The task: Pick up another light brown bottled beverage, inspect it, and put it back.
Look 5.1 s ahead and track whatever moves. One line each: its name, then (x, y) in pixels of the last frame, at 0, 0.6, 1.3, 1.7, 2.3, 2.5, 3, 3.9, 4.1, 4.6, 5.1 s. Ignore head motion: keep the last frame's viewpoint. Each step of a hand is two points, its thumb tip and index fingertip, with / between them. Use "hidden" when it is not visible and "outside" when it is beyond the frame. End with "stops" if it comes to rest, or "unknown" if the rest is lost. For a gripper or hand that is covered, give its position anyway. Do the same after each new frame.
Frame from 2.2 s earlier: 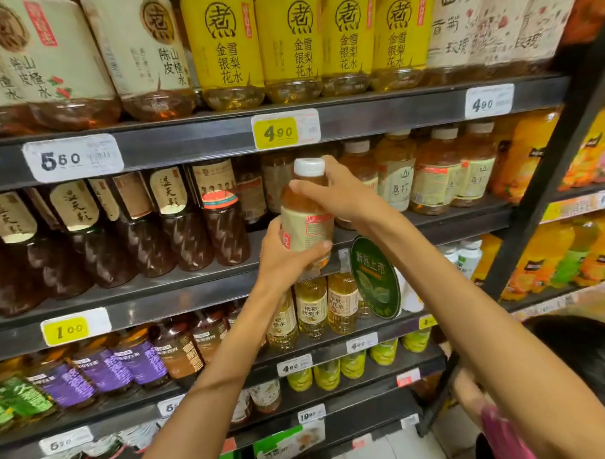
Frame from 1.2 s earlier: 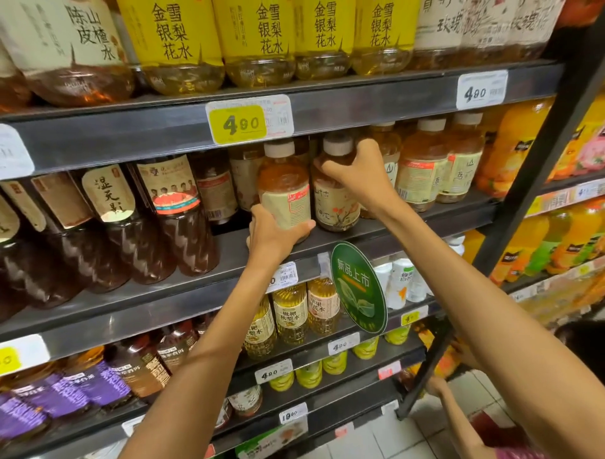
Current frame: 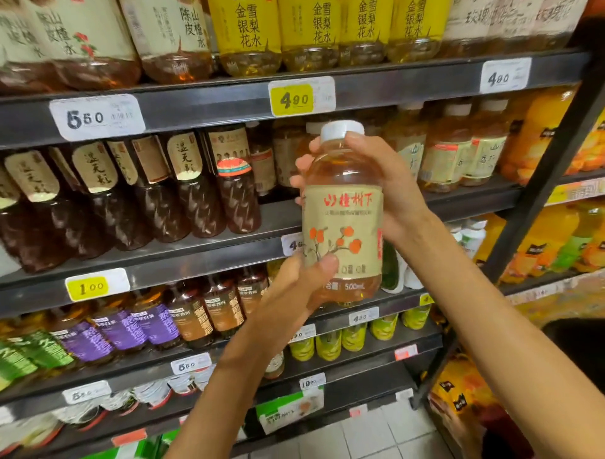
light brown drink bottle with white cap: (342, 216) (347, 238) (350, 234) (330, 227) (311, 243) (303, 249) (316, 226) (316, 216) (335, 205) (376, 164) (403, 155)
left hand: (333, 257)/(337, 242) (312, 234)/(370, 240) (309, 232)/(367, 242) (297, 216)/(373, 244) (275, 218)/(354, 239) (271, 224)/(340, 235) (310, 253)/(318, 241) (350, 257)/(314, 194) (347, 264)/(335, 223) (365, 188)/(364, 167) (404, 185)/(388, 139)
right hand: (332, 141)/(306, 155) (347, 143)/(329, 169) (347, 133)/(334, 164) (330, 150)/(309, 176) (296, 187)/(288, 197) (297, 198)/(289, 210) (318, 134)/(296, 141) (312, 246)/(301, 185) (333, 150)/(321, 135) (399, 70)/(380, 84) (428, 100)/(418, 109)

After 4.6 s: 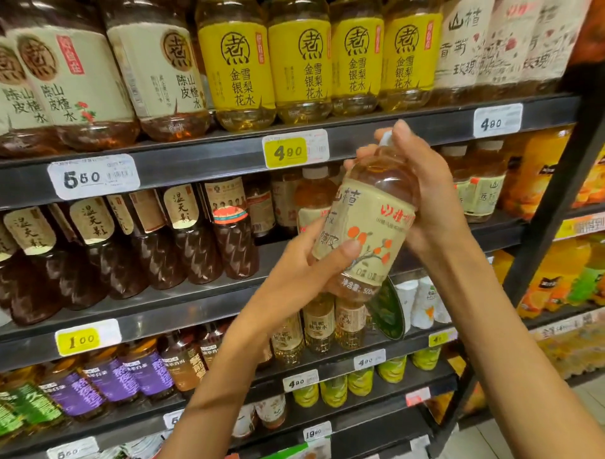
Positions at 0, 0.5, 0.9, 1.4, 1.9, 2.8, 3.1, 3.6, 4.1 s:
light brown drink bottle with white cap: (369, 222) (413, 189) (402, 199) (386, 195) stops
light brown drink bottle with white cap: (403, 186) (403, 186) (403, 186) (403, 186) (403, 186) (435, 210) (475, 205) (479, 260) (472, 275)
left hand: (359, 244)/(359, 218) (403, 228)/(384, 182) (394, 236)/(371, 202) (383, 223)/(359, 206) (366, 218)/(351, 188) (435, 239)/(422, 202) (497, 267)/(451, 196) (504, 328)/(481, 269) (485, 300)/(464, 285)
right hand: (388, 128)/(370, 141) (421, 148)/(412, 154) (390, 174)/(384, 178) (380, 209)/(392, 180) (391, 190)/(401, 174) (417, 196)/(452, 151) (483, 158)/(495, 120) (478, 132)/(443, 155) (493, 150)/(434, 172)

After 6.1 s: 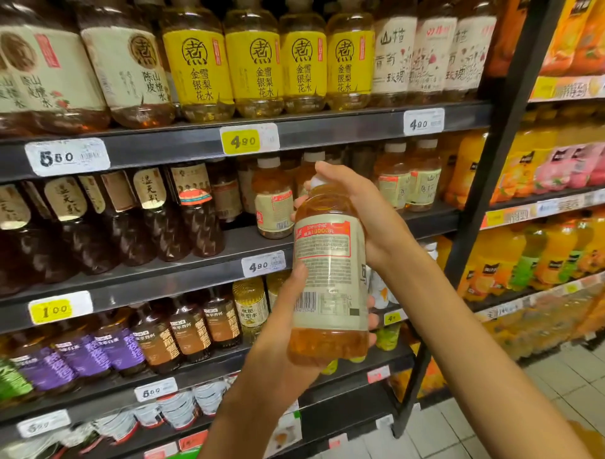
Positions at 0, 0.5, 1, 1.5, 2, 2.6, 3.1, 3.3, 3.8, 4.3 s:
light brown drink bottle with white cap: (329, 274) (325, 258) (321, 238) (315, 231) (299, 241) (315, 247) (319, 244) (330, 266) (323, 269) (332, 266)

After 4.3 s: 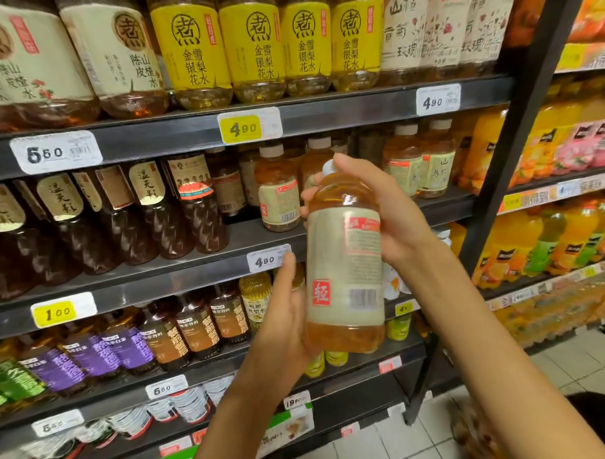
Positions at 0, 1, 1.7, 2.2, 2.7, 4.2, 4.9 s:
light brown drink bottle with white cap: (344, 260) (360, 264) (370, 256) (397, 258) (445, 220) (377, 163) (374, 160)
light brown drink bottle with white cap: (403, 161) (403, 161) (403, 161) (403, 161) (403, 161) (403, 161) (419, 161)
left hand: (304, 256)/(356, 262) (323, 245)/(382, 264) (330, 239)/(393, 255) (351, 237)/(435, 272) (449, 273)/(418, 234) (382, 193)/(343, 177) (425, 206)/(389, 175)
right hand: (328, 166)/(315, 184) (367, 153)/(334, 172) (359, 159)/(340, 177) (372, 172)/(344, 192) (415, 170)/(399, 142) (393, 151)/(398, 136) (412, 141)/(422, 130)

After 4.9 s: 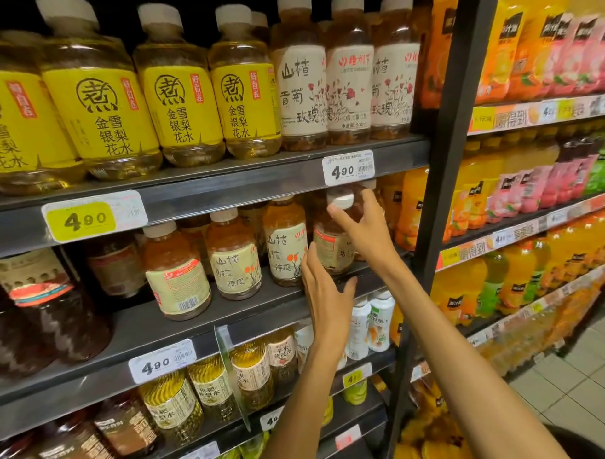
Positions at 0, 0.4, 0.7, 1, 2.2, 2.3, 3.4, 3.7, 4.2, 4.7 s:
light brown drink bottle with white cap: (336, 235) (353, 315) outside hidden hidden hidden hidden hidden hidden hidden
left hand: (354, 277)/(312, 242) (382, 324)/(329, 270) (387, 448)/(375, 373) outside/(313, 387) (174, 431)/(289, 431) (159, 433)/(261, 420) outside/(262, 419) outside/(238, 440) (261, 457)/(219, 328) outside/(202, 381)
right hand: (330, 208)/(343, 193) (351, 240)/(362, 212) (360, 260)/(330, 247) (316, 283)/(286, 277) (227, 278)/(224, 304) (228, 279)/(232, 299) (224, 255)/(218, 267) (210, 236)/(196, 213) outside/(135, 338) (96, 454)/(164, 282)

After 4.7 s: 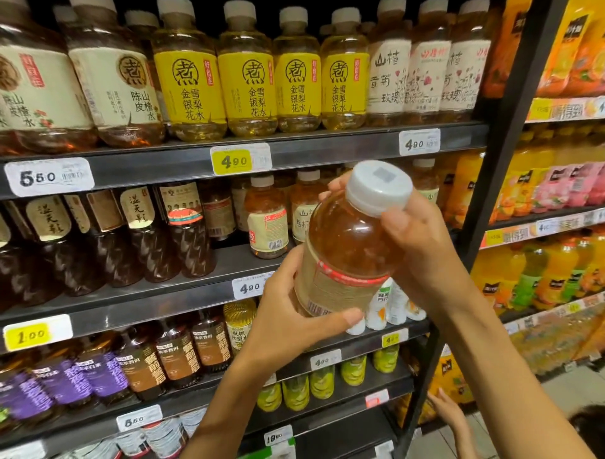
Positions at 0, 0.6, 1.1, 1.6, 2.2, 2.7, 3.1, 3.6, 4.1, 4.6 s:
light brown drink bottle with white cap: (348, 248) (352, 256) (354, 264) (359, 266) (371, 267) (377, 262) (359, 249) (397, 246) (433, 241) (409, 212)
left hand: (362, 316)/(346, 249) (345, 255)/(356, 250) (319, 243)/(353, 244) (327, 246)/(402, 276) (363, 265)/(403, 280) (368, 273)/(405, 288) (322, 220)/(397, 239) (382, 280)/(398, 261) (444, 282)/(413, 246) (406, 236)/(384, 215)
right hand: (368, 213)/(335, 181) (344, 170)/(330, 185) (354, 172)/(335, 186) (363, 181)/(324, 193) (372, 178)/(341, 195) (368, 170)/(346, 187) (361, 193)/(363, 211) (401, 156)/(378, 142) (443, 194)/(430, 192) (405, 186)/(414, 170)

